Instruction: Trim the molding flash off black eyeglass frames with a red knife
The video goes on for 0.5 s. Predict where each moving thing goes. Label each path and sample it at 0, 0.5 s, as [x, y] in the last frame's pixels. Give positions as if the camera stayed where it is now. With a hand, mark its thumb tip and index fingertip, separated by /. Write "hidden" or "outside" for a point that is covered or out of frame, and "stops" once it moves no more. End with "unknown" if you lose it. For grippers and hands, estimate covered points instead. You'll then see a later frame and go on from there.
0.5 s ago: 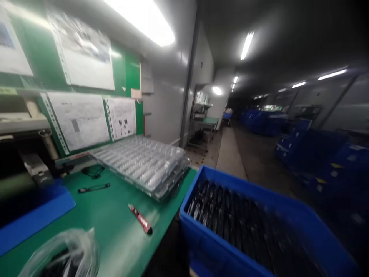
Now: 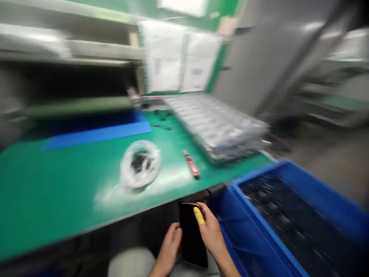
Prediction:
black smartphone: [193, 235] [166, 248]
right hand: [195, 208]/[195, 204] [163, 234]/[159, 247]

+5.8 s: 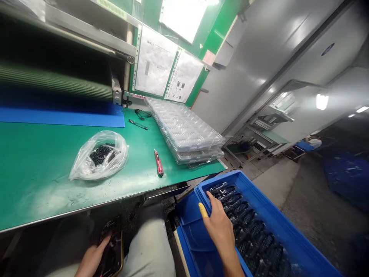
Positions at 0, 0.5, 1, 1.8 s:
black smartphone: [111, 248] [106, 250] [101, 262] [169, 208]
small metal drawer: [166, 193] [166, 193] [169, 208] [171, 212]
left hand: [110, 236]/[111, 243] [107, 237]/[110, 242] [104, 247]/[107, 248] [164, 193]/[164, 195]
right hand: [206, 205]/[208, 194] [159, 198]/[163, 195] [166, 220]/[171, 220] [174, 200]/[170, 201]

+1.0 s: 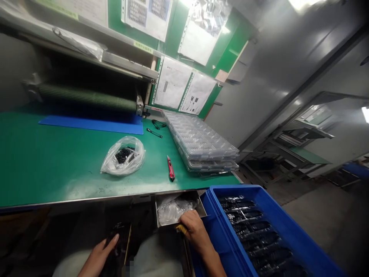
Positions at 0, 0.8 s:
black smartphone: [117, 248] [179, 210]
left hand: [121, 234]/[122, 237] [175, 195]/[175, 198]
right hand: [176, 220]/[181, 222] [184, 202]/[181, 204]

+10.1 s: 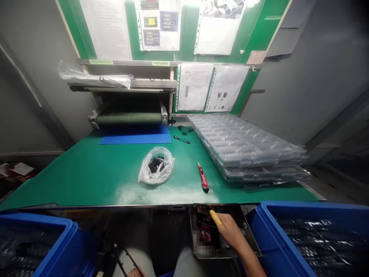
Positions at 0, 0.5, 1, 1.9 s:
red utility knife: [203, 178] [203, 178] [203, 181] [174, 199]
black plastic eyeglass frame: hidden hidden [129, 224] [118, 209]
right hand: [206, 214]/[213, 225] [207, 187]/[209, 191] [194, 168]/[194, 169] [155, 208]/[176, 205]

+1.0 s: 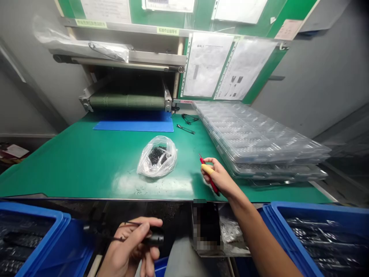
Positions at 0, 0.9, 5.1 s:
red utility knife: [209, 176] [181, 203] outside
black plastic eyeglass frame: [124, 234] [108, 222] outside
left hand: [153, 216]/[161, 220] [150, 203]/[160, 203] [150, 268]/[149, 255]
right hand: [201, 163]/[199, 163] [159, 222]/[184, 211] outside

